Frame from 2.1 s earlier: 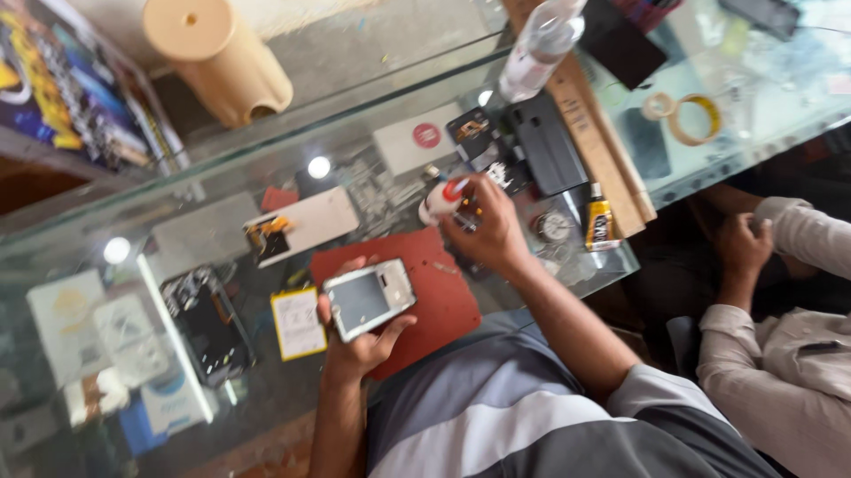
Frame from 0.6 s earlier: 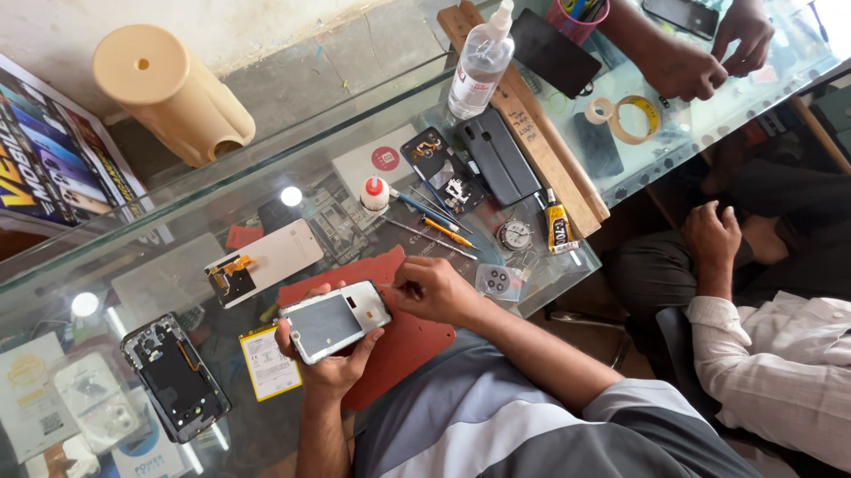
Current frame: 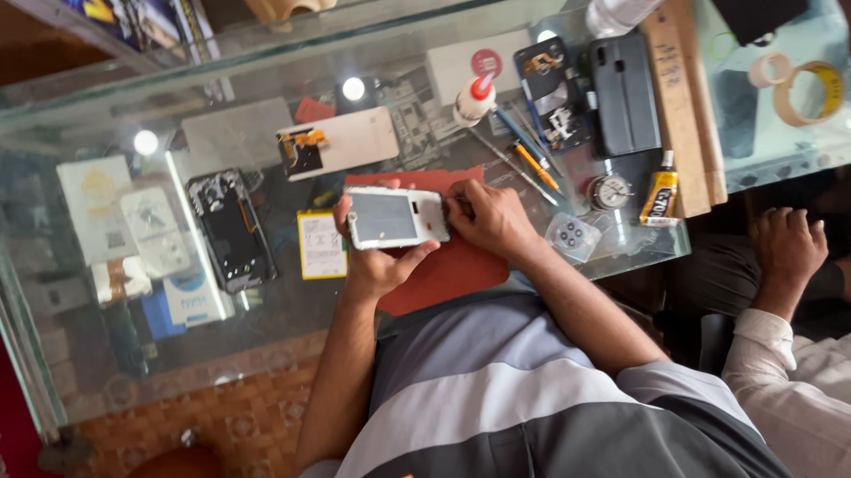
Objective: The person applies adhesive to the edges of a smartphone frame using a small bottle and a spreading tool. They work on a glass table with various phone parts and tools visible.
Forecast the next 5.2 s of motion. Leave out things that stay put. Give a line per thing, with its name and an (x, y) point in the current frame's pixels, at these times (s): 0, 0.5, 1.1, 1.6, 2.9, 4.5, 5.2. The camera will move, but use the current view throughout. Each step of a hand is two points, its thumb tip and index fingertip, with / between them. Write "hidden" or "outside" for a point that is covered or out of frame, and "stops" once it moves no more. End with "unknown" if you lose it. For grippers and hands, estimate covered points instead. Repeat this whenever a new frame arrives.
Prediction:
silver smartphone frame: (396, 218) (399, 218) (405, 224) (408, 228) (415, 232) (406, 237) (390, 226)
left hand: (433, 246)/(349, 194) (437, 247)/(355, 196) (444, 251)/(380, 213) (447, 253)/(384, 218) (450, 254)/(401, 233) (373, 260)/(395, 209) (408, 242)/(347, 192)
right hand: (450, 206)/(457, 196) (449, 201)/(453, 196) (453, 224)/(456, 218) (459, 234)/(465, 229) (462, 233)/(463, 228) (461, 240)/(470, 235) (439, 205)/(444, 201)

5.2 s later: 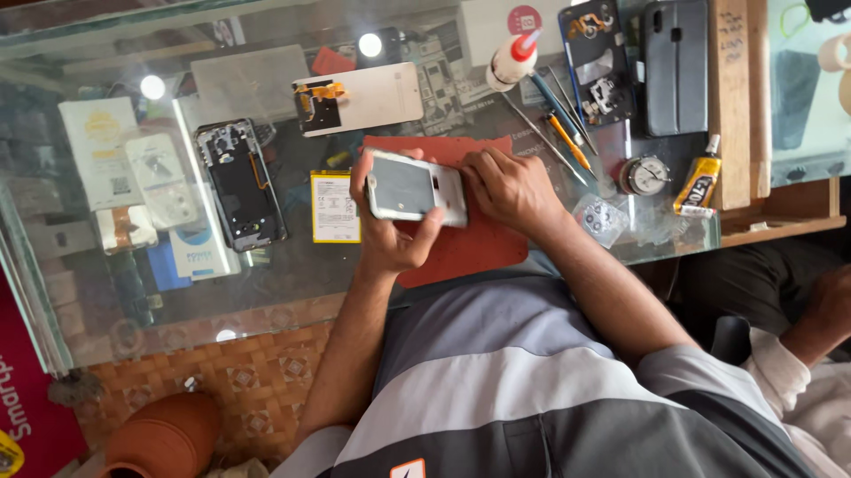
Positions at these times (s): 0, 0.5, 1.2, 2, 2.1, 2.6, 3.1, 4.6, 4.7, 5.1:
silver smartphone frame: (415, 190) (432, 204) (433, 204) (434, 203) (433, 204) (433, 199) (430, 193) (444, 200) stops
left hand: (432, 208)/(371, 149) (421, 171)/(415, 166) (423, 174)/(419, 167) (424, 175)/(421, 158) (424, 175)/(421, 157) (421, 167)/(414, 172) (418, 172)/(410, 147) (440, 162)/(427, 156) (439, 160)/(425, 152) (437, 159)/(430, 147)
right hand: (466, 171)/(472, 166) (463, 165)/(463, 160) (437, 146)/(441, 137) (435, 145)/(437, 139) (433, 143)/(438, 139) (469, 217)/(470, 208) (498, 221)/(496, 215) (600, 107)/(601, 104) (601, 124)/(602, 122) (571, 166)/(572, 163)

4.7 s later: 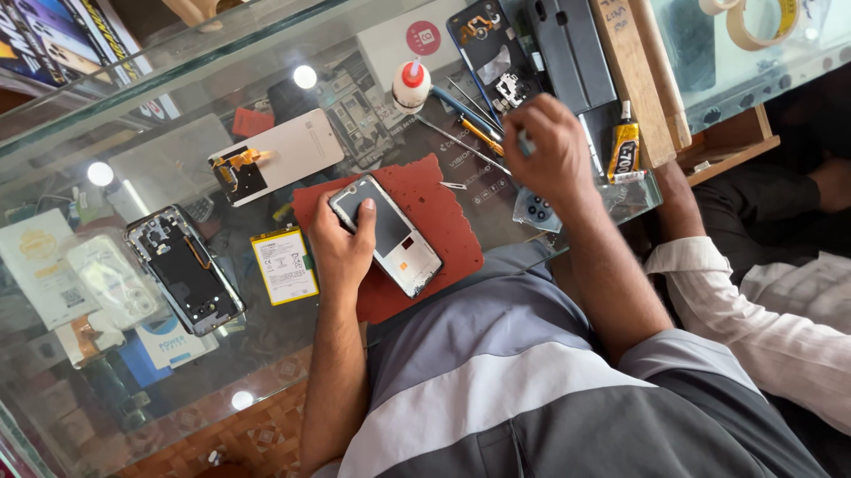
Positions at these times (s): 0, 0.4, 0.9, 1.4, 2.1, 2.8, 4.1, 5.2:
silver smartphone frame: (386, 235) (385, 234) (387, 237) (386, 241) (388, 255) (389, 255) (391, 250) (375, 236)
blue-handled scraper tool: (463, 113) (463, 113) (460, 111) (492, 109) (454, 189) (435, 195) (439, 199) (468, 264)
left hand: (369, 200)/(355, 195) (365, 200)/(358, 189) (366, 202)/(359, 190) (368, 204)/(362, 189) (376, 205)/(372, 200) (377, 207)/(374, 205) (374, 202)/(372, 202) (351, 187)/(349, 185)
right hand: (507, 130)/(507, 129) (492, 175)/(492, 172) (482, 137)/(479, 120) (495, 123)/(506, 118) (414, 195)/(414, 190) (403, 197)/(406, 194) (411, 208)/(413, 204) (437, 272)/(437, 268)

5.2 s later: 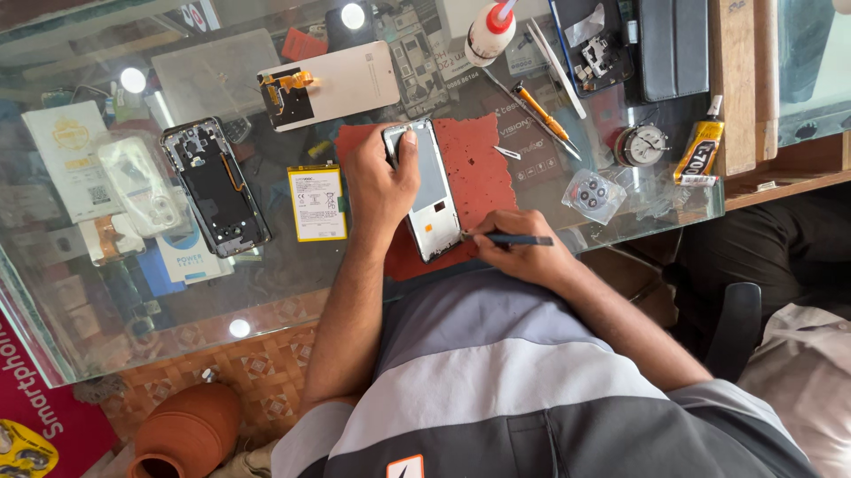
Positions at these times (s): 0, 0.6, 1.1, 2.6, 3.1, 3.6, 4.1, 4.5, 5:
silver smartphone frame: (423, 190) (407, 191) (411, 192) (385, 189) (416, 220) (445, 218) (389, 216) (430, 209) (422, 202)
blue-handled scraper tool: (513, 239) (511, 178) (512, 177) (515, 179) (507, 175) stops
left hand: (409, 133)/(407, 130) (401, 183)/(361, 183) (406, 188)/(366, 188) (358, 200)/(323, 187) (399, 250)/(352, 250) (434, 253)/(390, 266) (369, 249)/(325, 248) (360, 253)/(374, 176) (411, 166)/(389, 129)
right hand: (479, 240)/(480, 237) (472, 170)/(473, 163) (475, 178)/(479, 177) (496, 198)/(525, 193) (485, 195)/(491, 188) (492, 185)/(502, 188) (489, 200)/(486, 179) (489, 154)/(490, 160) (491, 68)/(535, 10)

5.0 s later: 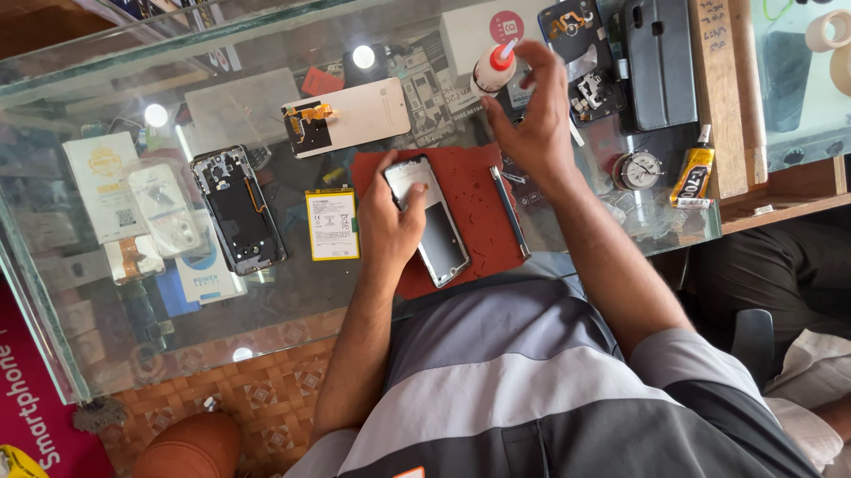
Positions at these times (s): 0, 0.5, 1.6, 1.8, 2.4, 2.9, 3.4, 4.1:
small white bottle with red nozzle cap: (493, 70) (488, 175) (484, 192) (496, 215) (531, 277) (524, 281) (528, 276) (539, 101)
right hand: (490, 97)/(529, 46) (485, 188)/(489, 151) (481, 206)/(485, 168) (494, 229)/(497, 193) (529, 290)/(527, 255) (521, 296)/(518, 259) (525, 292)/(525, 256) (531, 121)/(567, 76)

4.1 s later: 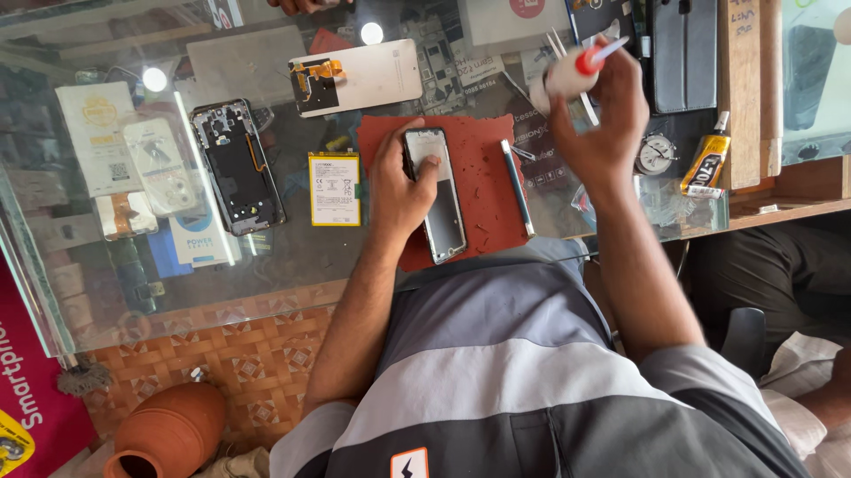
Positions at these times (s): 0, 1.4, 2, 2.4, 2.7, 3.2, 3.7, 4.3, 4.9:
small white bottle with red nozzle cap: (565, 77) (542, 40) stops
small thin metal blade: (524, 153) (492, 135) hidden hidden hidden hidden hidden hidden hidden
right hand: (555, 98)/(598, 51) (495, 145)/(503, 138) (455, 134)/(463, 127) (455, 132)/(460, 124) (454, 132)/(461, 128) (454, 141)/(461, 137) (461, 172)/(467, 166) (486, 233)/(485, 226) (474, 210)/(479, 199)

